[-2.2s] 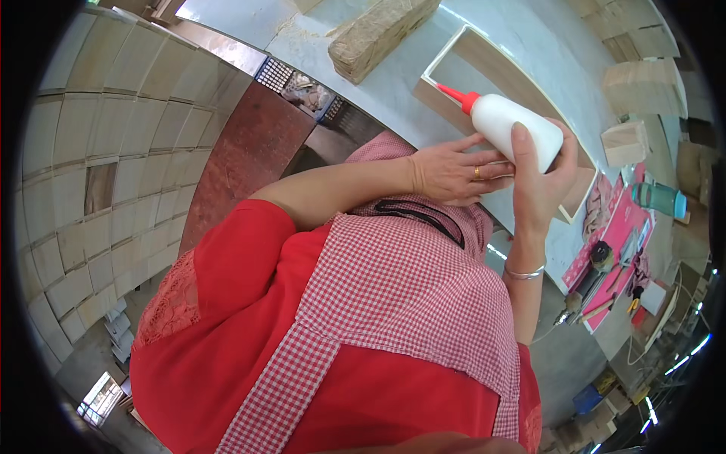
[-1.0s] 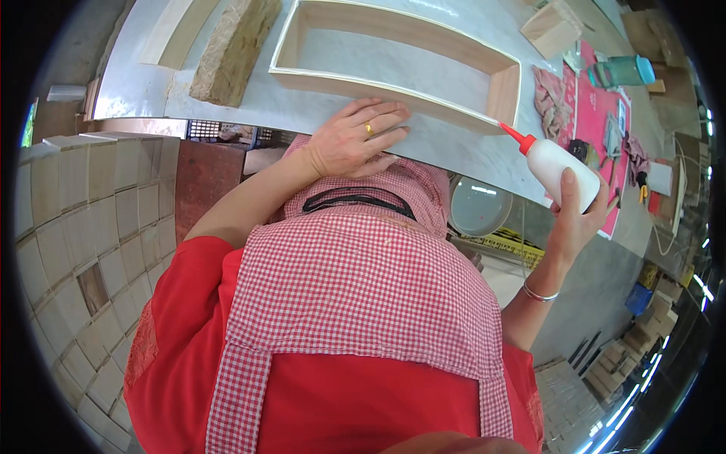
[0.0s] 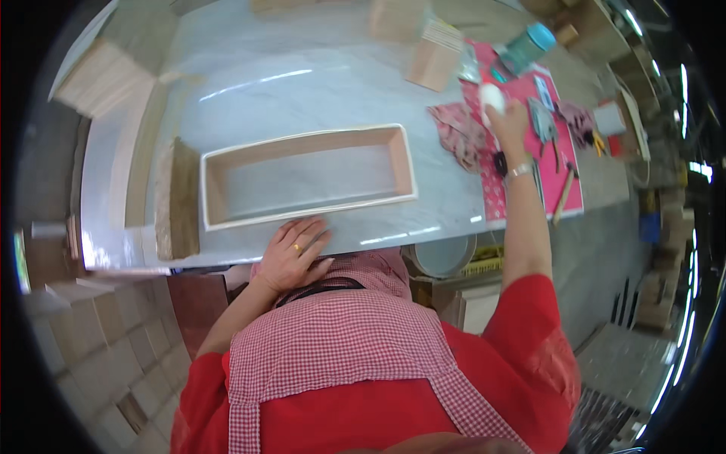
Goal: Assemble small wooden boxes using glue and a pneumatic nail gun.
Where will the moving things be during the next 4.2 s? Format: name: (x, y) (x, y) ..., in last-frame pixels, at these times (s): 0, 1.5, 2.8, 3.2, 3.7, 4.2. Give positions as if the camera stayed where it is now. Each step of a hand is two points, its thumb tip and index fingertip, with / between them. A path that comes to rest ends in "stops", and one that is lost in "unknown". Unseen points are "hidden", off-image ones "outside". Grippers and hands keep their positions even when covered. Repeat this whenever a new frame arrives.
white glue bottle with red nozzle: (491, 100) (479, 112) stops
wide thin plywood panel: hidden (579, 266) (278, 177) (286, 178) (300, 173) (316, 171)
left hand: (326, 260)/(324, 235) (316, 248)/(316, 233) (213, 229)/(206, 222) (211, 230)/(204, 223) (210, 230)/(203, 224) (229, 225)/(222, 221)
right hand: (485, 106)/(502, 112) (550, 265)/(560, 269) (367, 188)/(316, 129) (362, 188)/(313, 134) (436, 169)/(437, 158) (445, 183)/(448, 179)

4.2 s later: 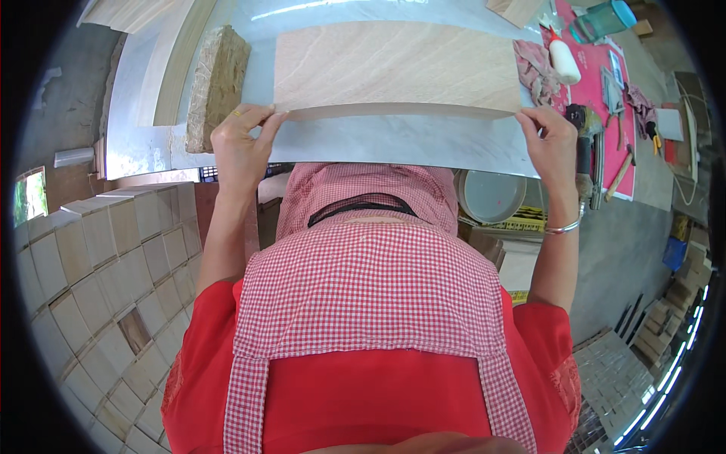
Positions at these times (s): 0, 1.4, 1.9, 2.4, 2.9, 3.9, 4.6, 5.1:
rectangular wooden box frame: (395, 107) (395, 107) (395, 107) (395, 107) (395, 107) (395, 107) (344, 87) (352, 71)
wide thin plywood panel: (395, 66) (401, 59) (401, 59) (401, 59) (401, 59) (401, 59) (381, 54) (385, 47)
yellow and black pneumatic nail gun: (583, 138) (603, 132) (593, 139) (594, 133) (579, 123) (548, 106) (452, 92) (446, 115)
left hand: (279, 114)/(271, 110) (485, 109)/(485, 57) (494, 106)/(490, 61) (490, 105)/(489, 58) (349, 103)/(342, 43) (337, 104)/(326, 51) (338, 103)/(330, 56) (324, 115)/(306, 51)
right hand: (521, 116)/(524, 113) (591, 147)/(603, 142) (581, 159)/(588, 160) (576, 155)/(585, 158) (557, 152)/(568, 141) (518, 139)/(532, 124) (419, 143)/(443, 127) (427, 164)/(446, 130)

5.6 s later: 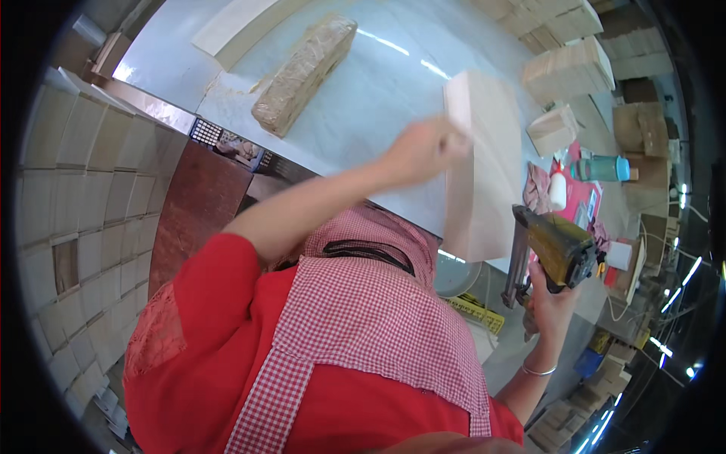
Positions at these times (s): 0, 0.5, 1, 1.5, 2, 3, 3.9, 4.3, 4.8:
rectangular wooden box frame: (471, 168) (467, 182) (468, 186) (468, 188) (461, 175) (470, 190) (482, 195) (480, 191) (498, 191)
wide thin plywood panel: (493, 165) (489, 184) (488, 188) (486, 190) (481, 168) (483, 177) (492, 186) (483, 180) (507, 182)
yellow and black pneumatic nail gun: (554, 250) (530, 301) (539, 290) (540, 289) (545, 281) (561, 277) (549, 270) (560, 270) (542, 250)
left hand: (462, 154)/(461, 141) (466, 64)/(461, 56) (464, 64)/(458, 57) (466, 64)/(460, 56) (424, 72)/(409, 61) (448, 183)/(470, 154) (482, 189)/(499, 160) (431, 209)/(472, 130) (448, 207)/(482, 131)
right hand: (537, 265)/(549, 258) (512, 316)/(525, 306) (520, 303)/(532, 293) (520, 303)/(529, 295) (527, 295)/(537, 286) (546, 286)/(549, 286) (525, 282)/(531, 279) (533, 282)/(542, 278) (508, 281)/(525, 257)

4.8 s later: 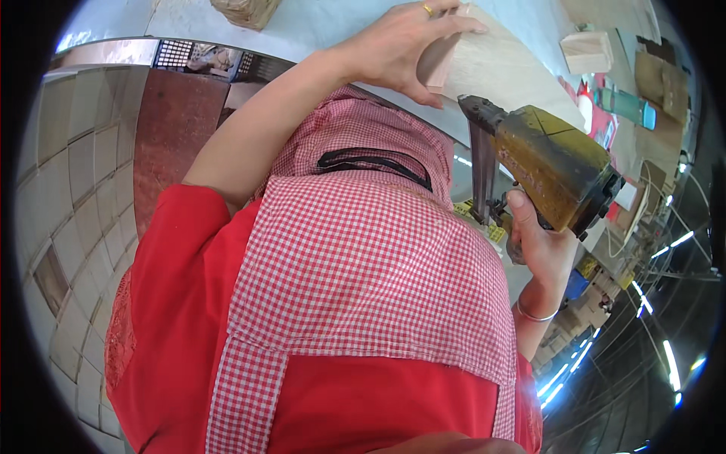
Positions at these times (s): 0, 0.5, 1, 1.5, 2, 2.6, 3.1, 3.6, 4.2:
rectangular wooden box frame: (499, 91) (492, 83) (489, 74) (485, 74) (489, 79) (439, 4) outside hidden hidden
wide thin plywood panel: (510, 82) (505, 72) (502, 51) (499, 47) (506, 65) (423, 8) outside hidden hidden
yellow and black pneumatic nail gun: (547, 168) (540, 163) (554, 105) (551, 89) (616, 144) (574, 175) (569, 166) hidden hidden
left hand: (437, 102)/(482, 20) (445, 105)/(487, 22) (439, 99)/(477, 7) (437, 103)/(475, 5) (440, 98)/outside (334, 33)/(401, 88) (373, 84)/(373, 50) (338, 45)/(350, 15) unknown
right hand: (504, 197)/(526, 172) (503, 191)/(517, 174) (536, 142)/(548, 130) (533, 132)/(547, 118) (592, 157)/(594, 162) (555, 187)/(575, 180) (556, 159)/(575, 161) (472, 91)/(482, 80) (491, 86)/(496, 86)

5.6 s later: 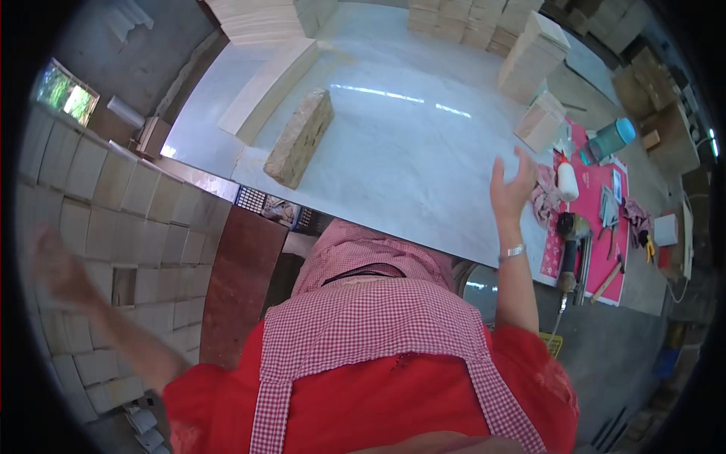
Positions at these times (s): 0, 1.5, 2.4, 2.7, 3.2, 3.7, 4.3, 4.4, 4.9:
short wooden end piece: hidden (483, 187) (480, 219) (480, 215) (463, 204) (432, 181) stops
long pale wooden plank: (267, 85) (259, 67) (313, 136) (309, 137) (326, 144) (360, 152) (368, 149) stops
left hand: (54, 224)/(46, 225) (256, 80)/(237, 65) (310, 172)/(317, 145) (360, 224)/(379, 199) (395, 198)/(411, 151) (420, 201)/(440, 151) stops
right hand: (497, 162)/(517, 148) (461, 193)/(510, 188) (469, 220)/(474, 224) (468, 217)/(475, 215) (452, 207)/(460, 199) (418, 194)/(440, 167) (415, 195)/(438, 168) stops

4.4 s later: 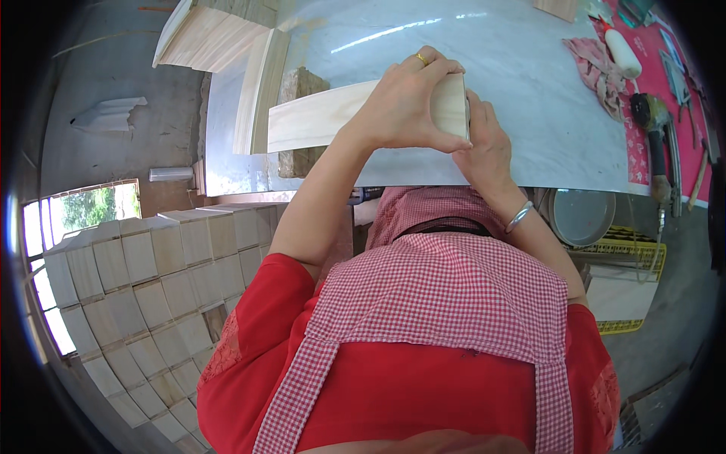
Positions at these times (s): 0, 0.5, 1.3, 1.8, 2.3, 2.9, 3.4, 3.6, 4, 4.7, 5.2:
right hand: (456, 133)/(468, 92) (454, 136)/(467, 92) (459, 185)/(469, 133) (462, 184)/(466, 132) (453, 158)/(472, 88) (464, 95)/(451, 87) (458, 95)/(446, 96) (458, 102)/(445, 96) (459, 143)/(443, 98) (464, 137)/(462, 89) (648, 160)/(668, 149)

